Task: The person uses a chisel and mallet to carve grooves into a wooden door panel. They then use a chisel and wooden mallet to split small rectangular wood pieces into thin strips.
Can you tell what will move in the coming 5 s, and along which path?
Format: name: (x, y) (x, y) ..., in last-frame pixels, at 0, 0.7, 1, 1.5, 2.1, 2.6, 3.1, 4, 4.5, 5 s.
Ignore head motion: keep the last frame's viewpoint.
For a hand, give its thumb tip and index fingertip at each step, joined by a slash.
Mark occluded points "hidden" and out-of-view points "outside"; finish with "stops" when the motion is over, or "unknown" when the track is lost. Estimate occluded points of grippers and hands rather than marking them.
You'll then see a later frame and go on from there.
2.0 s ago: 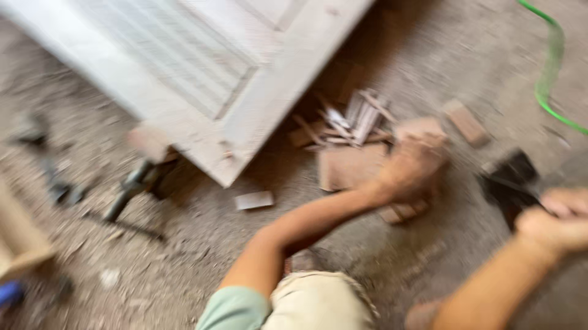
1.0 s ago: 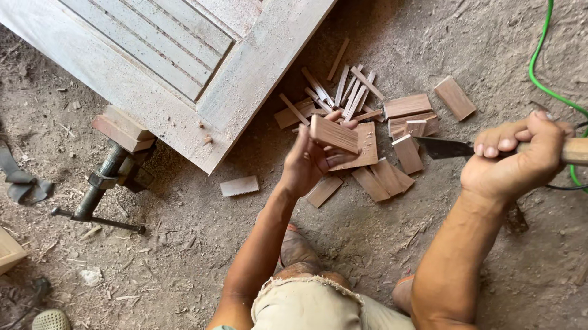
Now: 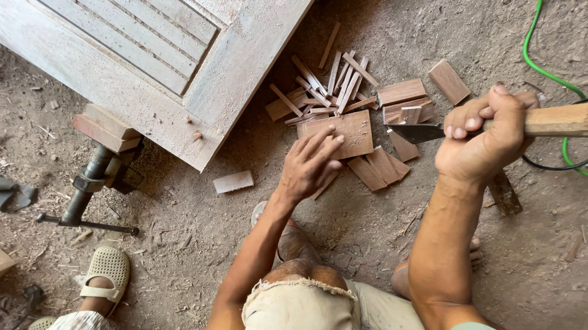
wooden-handled chisel: (492, 126) (423, 155) (412, 151) (393, 152) (371, 146) (387, 143) (384, 126) (436, 161) (414, 151) (389, 180)
small rectangular wood block: (322, 139) (335, 148) (336, 148) (344, 149) (338, 142) (336, 143) (337, 144) (345, 150) (342, 147) (355, 158)
left hand: (337, 159)/(335, 133) (338, 159)/(330, 114) (342, 161)/(332, 115) (348, 158)/(353, 130) (349, 159)/(352, 136) (334, 150)/(323, 118) (329, 149)/(332, 123) (352, 158)/(347, 133) (347, 156)/(346, 126) (357, 158)/(356, 137)
right hand: (500, 93)/(496, 119) (411, 130)/(419, 150) (395, 123)/(406, 142) (371, 129)/(378, 146) (368, 163)/(376, 175) (375, 123)/(381, 136) (361, 130)/(366, 134) (419, 133)/(427, 152) (394, 127)/(401, 147) (367, 168)/(381, 170)

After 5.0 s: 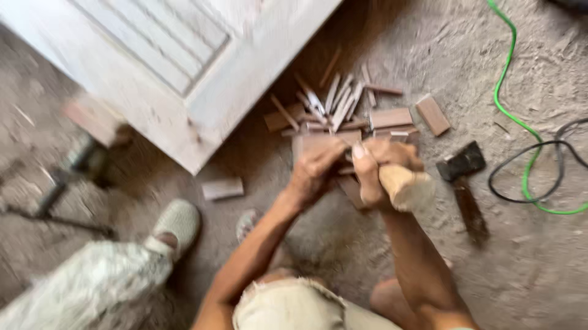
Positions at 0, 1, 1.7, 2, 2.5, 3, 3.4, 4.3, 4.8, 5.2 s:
wooden-handled chisel: (388, 174) (427, 163) (400, 167) (396, 173) (410, 206) (391, 138) (526, 160) (507, 155) (485, 148) (416, 155)
small rectangular wood block: (344, 158) (334, 149) (339, 153) (339, 159) (345, 145) (351, 132) (351, 141) (349, 160) (328, 152) (330, 147)
left hand: (345, 159)/(346, 138) (339, 150)/(340, 134) (344, 156)/(345, 138) (338, 153)/(343, 138) (345, 147)/(352, 133) (345, 150)/(345, 123) (373, 150)/(384, 123) (355, 171)/(358, 142) (335, 163)/(330, 133) (342, 163)/(336, 127)
right hand: (368, 162)/(381, 165) (409, 135)/(416, 155) (378, 150)/(386, 167) (373, 153)/(379, 168) (402, 169)/(402, 185) (384, 129)/(386, 144) (544, 131)/(532, 151) (517, 126)/(510, 151) (490, 121)/(479, 145) (406, 133)/(411, 154)

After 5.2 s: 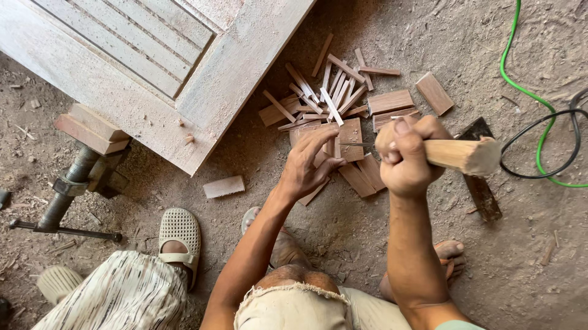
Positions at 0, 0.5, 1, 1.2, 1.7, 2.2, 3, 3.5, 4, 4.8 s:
wooden-handled chisel: (418, 150) (410, 147) (407, 194) (397, 185) (380, 125) (432, 148) (397, 164) (401, 198) (357, 135) (435, 138)
small rectangular wood block: (332, 147) (332, 147) (345, 153) (341, 145) (324, 134) (335, 145) (341, 156) (334, 150) (326, 145) (319, 136)
left hand: (345, 162)/(337, 127) (346, 165)/(340, 129) (343, 152)/(351, 129) (341, 149)/(346, 119) (323, 138)/(317, 111) (345, 157)/(334, 122) (341, 155)/(351, 138) (351, 154)/(353, 139) (334, 158)/(333, 130) (326, 145)/(315, 121)
right hand: (406, 128)/(414, 150) (396, 125)/(402, 145) (377, 152)/(383, 169) (369, 138)/(375, 151) (377, 112)/(381, 128) (425, 120)/(428, 143) (372, 143)/(375, 161) (373, 161)/(376, 174) (339, 130)/(348, 144) (431, 108)/(436, 126)

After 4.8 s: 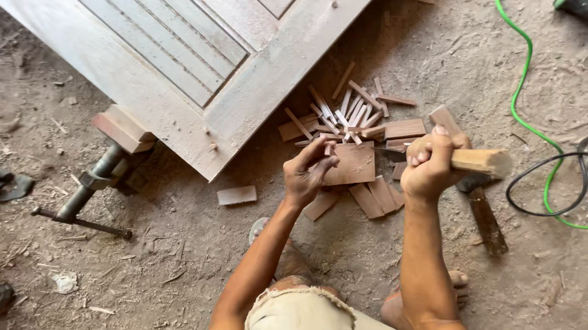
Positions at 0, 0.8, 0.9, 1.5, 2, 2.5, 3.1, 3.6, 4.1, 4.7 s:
wooden-handled chisel: (441, 158) (414, 175) (413, 175) (401, 203) (420, 221) (380, 187) (439, 153) (519, 178) (519, 178) (539, 215)
small rectangular wood block: (329, 149) (342, 163) (342, 163) (347, 175) hidden hidden hidden hidden hidden hidden
left hand: (335, 159)/(327, 135) (347, 168)/(348, 144) (347, 168)/(347, 144) (351, 174)/(356, 161) (351, 169)/(357, 158) (356, 178)/(362, 166) (329, 134)/(307, 106) (444, 319)/(474, 248) outside/(541, 303) (431, 220)/(451, 188)
right hand: (438, 129)/(441, 146) (403, 150)/(410, 169) (401, 152)/(408, 169) (382, 185)/(391, 200) (383, 183)/(393, 200) (363, 169)/(369, 182) (441, 131)/(441, 152) (529, 153)/(516, 173) (539, 142)/(520, 170) (564, 193)/(550, 210)

